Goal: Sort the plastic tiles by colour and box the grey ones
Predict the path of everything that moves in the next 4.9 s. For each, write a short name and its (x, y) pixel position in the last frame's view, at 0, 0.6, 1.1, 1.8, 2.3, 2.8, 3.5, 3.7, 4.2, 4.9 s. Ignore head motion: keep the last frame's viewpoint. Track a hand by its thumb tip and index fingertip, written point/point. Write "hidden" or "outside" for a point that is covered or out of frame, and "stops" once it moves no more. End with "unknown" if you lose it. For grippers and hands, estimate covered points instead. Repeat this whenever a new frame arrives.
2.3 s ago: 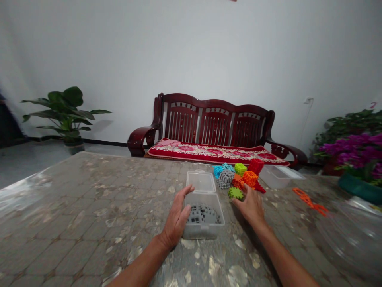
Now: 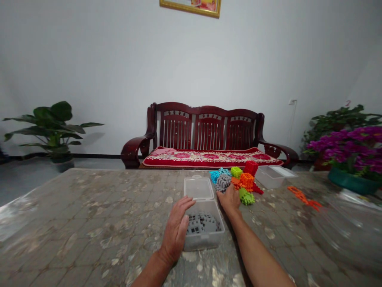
grey interlocking tile cluster: (223, 183) (227, 202) (228, 206) stops
right hand: (221, 191)/(228, 186) (223, 210)/(228, 196) (242, 201)/(245, 190) (247, 192)/(253, 188) (250, 195)/(254, 189) (244, 200)/(247, 190) (251, 195)/(252, 188) (252, 200)/(251, 189) (252, 198)/(252, 189) (241, 194)/(247, 189)

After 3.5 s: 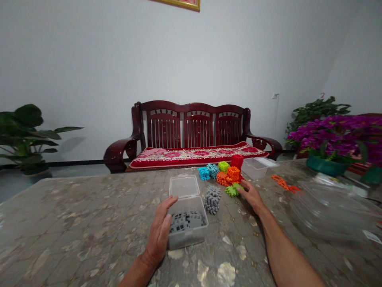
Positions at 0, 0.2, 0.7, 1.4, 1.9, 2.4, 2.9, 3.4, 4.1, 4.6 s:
right hand: (237, 187)/(238, 180) (238, 192)/(237, 182) (238, 190)/(238, 182) (228, 188)/(234, 182) (229, 192)/(232, 186) (217, 198)/(214, 193) (220, 206)/(217, 193) (211, 213)/(210, 191) (226, 209)/(214, 196) (226, 209)/(217, 194)

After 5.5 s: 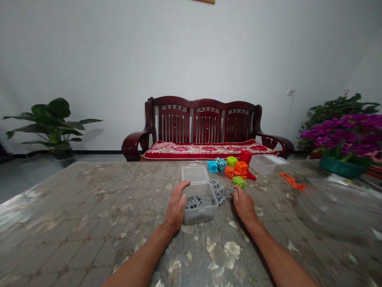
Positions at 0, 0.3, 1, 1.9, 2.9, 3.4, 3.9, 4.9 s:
grey interlocking tile cluster: (218, 192) (218, 192) (218, 192) (218, 192) (218, 192) (210, 190) (212, 196) (231, 209)
grey plastic tile: hidden (229, 194) (227, 198) (204, 198) hidden hidden hidden hidden
left hand: (185, 195)/(189, 184) (185, 195)/(189, 184) (185, 195)/(189, 184) (182, 196)/(184, 183) (184, 200)/(186, 185) (174, 200)/(176, 185) (175, 199)/(175, 185) (178, 195)/(178, 183)
right hand: (236, 191)/(231, 187) (237, 192)/(232, 187) (232, 203)/(227, 190) (212, 195)/(205, 183) (216, 180)/(213, 175) (199, 175)/(201, 166) (196, 185)/(194, 178) (218, 196)/(217, 185)

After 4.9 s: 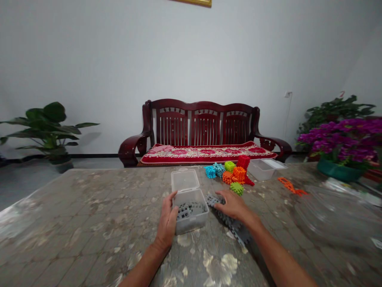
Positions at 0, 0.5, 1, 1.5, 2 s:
grey plastic tile: (214, 201) (215, 198) (196, 203) hidden hidden
left hand: (175, 206)/(175, 192) (181, 209)/(180, 190) stops
right hand: (216, 205)/(215, 193) (217, 201)/(216, 191) (202, 205)/(193, 196) (211, 191)/(205, 188) (207, 199)/(209, 194)

